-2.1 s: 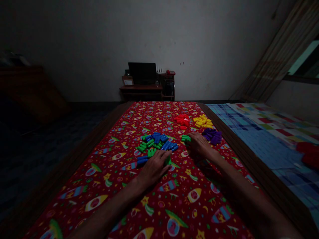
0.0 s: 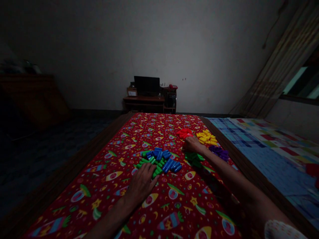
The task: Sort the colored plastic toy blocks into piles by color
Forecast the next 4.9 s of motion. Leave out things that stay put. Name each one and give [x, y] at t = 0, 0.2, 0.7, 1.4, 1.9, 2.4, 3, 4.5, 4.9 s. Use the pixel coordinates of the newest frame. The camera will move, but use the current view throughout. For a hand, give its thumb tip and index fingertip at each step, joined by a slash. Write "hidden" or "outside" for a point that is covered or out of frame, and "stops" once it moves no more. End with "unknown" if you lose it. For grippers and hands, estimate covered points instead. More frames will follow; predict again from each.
green plastic blocks: [148, 163] [148, 162] [149, 163] [151, 162] [193, 157] [193, 157] hidden [188, 153] [187, 153]
left hand: [157, 175]/[157, 170] [157, 175]/[157, 170] [157, 176]/[158, 169] [152, 162]/[150, 161] [153, 163]/[153, 161] [150, 161]/[149, 157] [157, 163]/[154, 156] [161, 166]/[161, 163] [163, 167]/[163, 163]
right hand: [184, 147]/[184, 144] [187, 136]/[188, 135] [187, 131]/[186, 130] [186, 150]/[183, 149] [187, 145]/[184, 148] [191, 146]/[189, 145] [178, 157]/[173, 152] [183, 151]/[180, 151] [188, 151]/[185, 151]

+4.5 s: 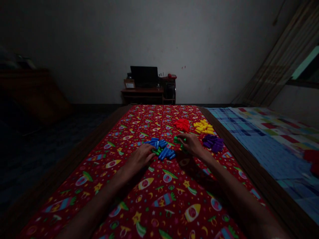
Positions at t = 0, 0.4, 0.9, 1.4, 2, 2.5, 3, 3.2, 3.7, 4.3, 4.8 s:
green plastic blocks: [181, 142] [181, 142] [189, 144] [185, 144] [188, 144] stops
blue plastic blocks: [162, 148] [162, 148] [162, 148] [162, 148] [162, 148] [162, 148] [149, 146] [150, 145] [158, 158] [162, 154] [162, 154]
blue two-prong block: [139, 169] [139, 169] [139, 169] [139, 169] [139, 169] [139, 169] [139, 169] [139, 169] [141, 165] [147, 153] hidden
left hand: [156, 154]/[157, 152] [158, 155]/[158, 151] [160, 152]/[162, 152] [145, 143]/[149, 143] [132, 144]/[136, 143] [133, 144]/[137, 144] [136, 142]/[139, 136] [148, 142]/[153, 138] [151, 167]/[155, 153] [151, 154]/[152, 145] [154, 153]/[155, 150]
right hand: [178, 140]/[174, 140] [182, 140]/[180, 140] [167, 151]/[164, 151] [190, 137]/[188, 140] [161, 148]/[160, 137] [189, 140]/[186, 134] [157, 145]/[158, 139] [152, 141]/[150, 136] [164, 166]/[160, 158] [199, 164]/[196, 163] [172, 171]/[165, 161]

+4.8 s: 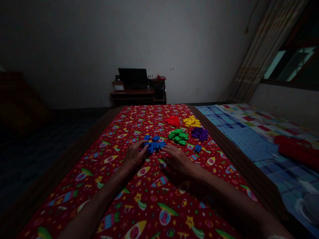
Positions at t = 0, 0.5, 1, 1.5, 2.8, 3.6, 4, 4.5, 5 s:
blue plastic blocks: [156, 145] [156, 145] [156, 145] [156, 145] [158, 148] [194, 149] [197, 147] stops
left hand: [149, 146]/[149, 143] [148, 152]/[147, 148] [158, 157]/[155, 152] [164, 160]/[164, 161] [154, 148]/[154, 148] [157, 151]/[157, 152] [169, 161]/[170, 159] [148, 146]/[152, 145] [149, 140]/[150, 136]
right hand: [165, 157]/[159, 150] [191, 150]/[189, 150] [170, 161]/[164, 153] [174, 172]/[167, 158] [164, 154]/[161, 147] [193, 144]/[192, 147] [174, 161]/[168, 157] [207, 145]/[205, 144] [209, 146]/[205, 143]

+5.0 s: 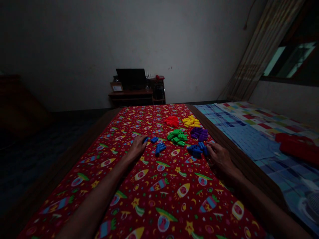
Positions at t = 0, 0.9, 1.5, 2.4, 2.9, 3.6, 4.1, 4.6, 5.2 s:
small blue block: [146, 140] [159, 148] [171, 155] hidden hidden hidden hidden hidden hidden
small blue block: [155, 140] [155, 140] [155, 140] [155, 140] [172, 157] [197, 156] hidden hidden hidden
blue ridged block: [161, 147] [161, 147] [161, 147] [161, 147] [161, 147] [162, 147] [169, 151] hidden hidden
left hand: [147, 142]/[148, 138] [160, 150]/[161, 146] [174, 159]/[172, 149] [157, 142]/[157, 140] [177, 162]/[176, 161] [160, 151]/[161, 145] [169, 153]/[169, 149] [186, 163]/[185, 157] [192, 160]/[192, 159]
right hand: [208, 147]/[205, 144] [201, 146]/[199, 145] [178, 165]/[172, 156] [187, 154]/[181, 150] [179, 163]/[172, 155] [199, 151]/[196, 149] [198, 149]/[194, 148] [200, 148]/[196, 146] [203, 151]/[200, 149]

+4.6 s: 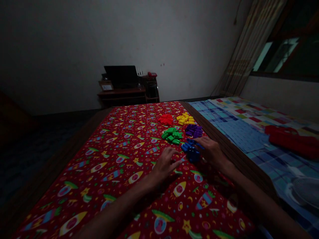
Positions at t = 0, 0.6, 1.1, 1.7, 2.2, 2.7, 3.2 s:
left hand: [182, 161]/[180, 156] [188, 158]/[187, 157] [149, 148]/[153, 147] [109, 151]/[111, 149] stops
right hand: [194, 145]/[191, 143] [198, 148]/[195, 147] [209, 122]/[208, 132] stops

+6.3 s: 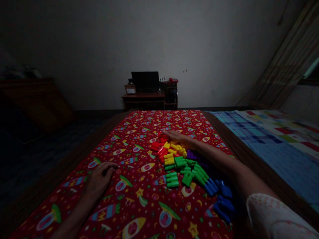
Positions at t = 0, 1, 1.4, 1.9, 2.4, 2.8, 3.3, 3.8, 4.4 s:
red plastic blocks: [159, 147] [159, 176] [132, 211] [132, 211] [120, 201] [114, 196] [98, 188] [92, 206] [82, 218]
yellow plastic blocks: [174, 151] [170, 155] [164, 153] [164, 153] [160, 146] [152, 147] [143, 145] [130, 148] [129, 150]
purple plastic blocks: [194, 157] [190, 164] [186, 170] [178, 157] [147, 153] [152, 151] [135, 146] [127, 145] [124, 150]
green plastic blocks: [185, 171] [184, 178] [181, 184] [168, 165] [157, 173] [159, 167] [113, 181] [139, 170] [133, 173]
blue plastic blocks: [221, 197] [223, 222] outside [190, 184] [170, 221] [170, 221] [150, 195] [147, 189] [125, 198]
left hand: [114, 168]/[117, 169] [160, 168]/[162, 155] outside/[214, 236] [184, 193]/[188, 186] [138, 172]/[139, 159] [169, 204]/[178, 187] [152, 186]/[156, 173] [121, 163]/[124, 152] [105, 178]/[107, 162]

